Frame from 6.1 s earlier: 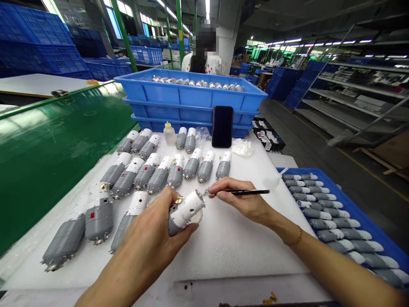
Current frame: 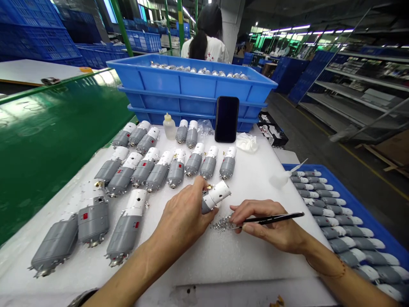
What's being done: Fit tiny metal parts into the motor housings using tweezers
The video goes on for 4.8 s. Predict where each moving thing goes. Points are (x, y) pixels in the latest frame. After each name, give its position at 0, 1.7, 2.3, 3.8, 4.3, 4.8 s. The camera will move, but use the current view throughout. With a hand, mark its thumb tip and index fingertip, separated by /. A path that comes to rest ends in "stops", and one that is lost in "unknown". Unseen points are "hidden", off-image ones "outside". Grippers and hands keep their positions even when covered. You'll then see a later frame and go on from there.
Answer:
grey and white motor housing: (213, 198) hidden (146, 267) (172, 266) (175, 264) (176, 264)
black metal tweezers: (268, 219) (201, 194) (201, 193) (219, 286) (249, 270) (242, 279)
right hand: (242, 229)/(234, 227) (183, 200)/(184, 201) (182, 198)/(185, 201) (208, 276)/(196, 279) (210, 258)/(216, 266) (213, 264)/(209, 271)

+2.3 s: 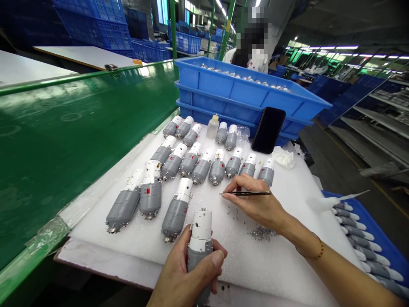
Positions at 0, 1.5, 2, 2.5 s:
grey and white motor housing: (201, 247) (228, 254) stops
black metal tweezers: (246, 194) (293, 286) (326, 280) (317, 287)
left hand: (226, 244)/(219, 249) (248, 238)/(241, 232) stops
right hand: (225, 194)/(229, 197) (270, 274)/(275, 271) (274, 257)/(284, 266) (273, 264)/(281, 268)

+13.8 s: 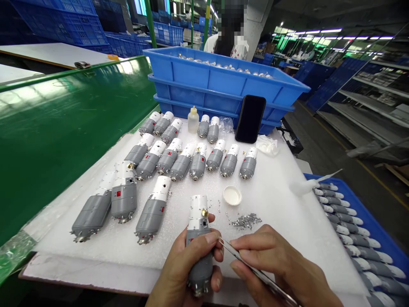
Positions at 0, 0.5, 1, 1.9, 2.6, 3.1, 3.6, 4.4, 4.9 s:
grey and white motor housing: (199, 242) (201, 242) (200, 243) (199, 243) (203, 244) (205, 245) (203, 240) (213, 266) (213, 268)
black metal tweezers: (259, 273) (264, 272) (261, 271) (264, 270) (265, 193) (288, 200) (337, 234) (309, 234) (304, 235)
left hand: (215, 231)/(215, 239) (218, 234)/(214, 223) (215, 229)/(217, 237) (216, 228)/(215, 233) unknown
right hand: (241, 260)/(243, 262) (243, 256)/(245, 264) (240, 258)/(242, 263) (241, 254)/(243, 263) (237, 192)/(247, 202) (247, 195)/(254, 205) (265, 232)/(279, 248) (262, 274)/(283, 266) (259, 277)/(280, 269)

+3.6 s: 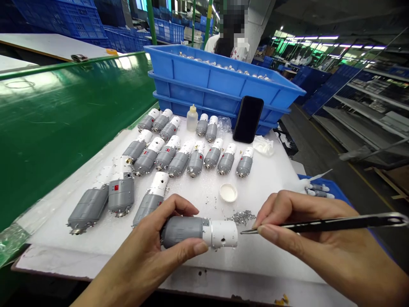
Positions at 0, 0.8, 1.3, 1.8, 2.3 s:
grey and white motor housing: (199, 233) (208, 257) (208, 258) (207, 258) (205, 254)
black metal tweezers: (323, 225) (298, 225) (293, 226) (288, 228) (289, 228)
left hand: (208, 236)/(196, 220) (215, 243)/(203, 234) (214, 243)/(202, 237) (213, 242)/(200, 238) (212, 234)/(200, 233)
right hand: (258, 225)/(270, 239) (254, 261)/(273, 255) (251, 264)/(270, 258) (247, 262)/(265, 258) (246, 260)/(264, 260)

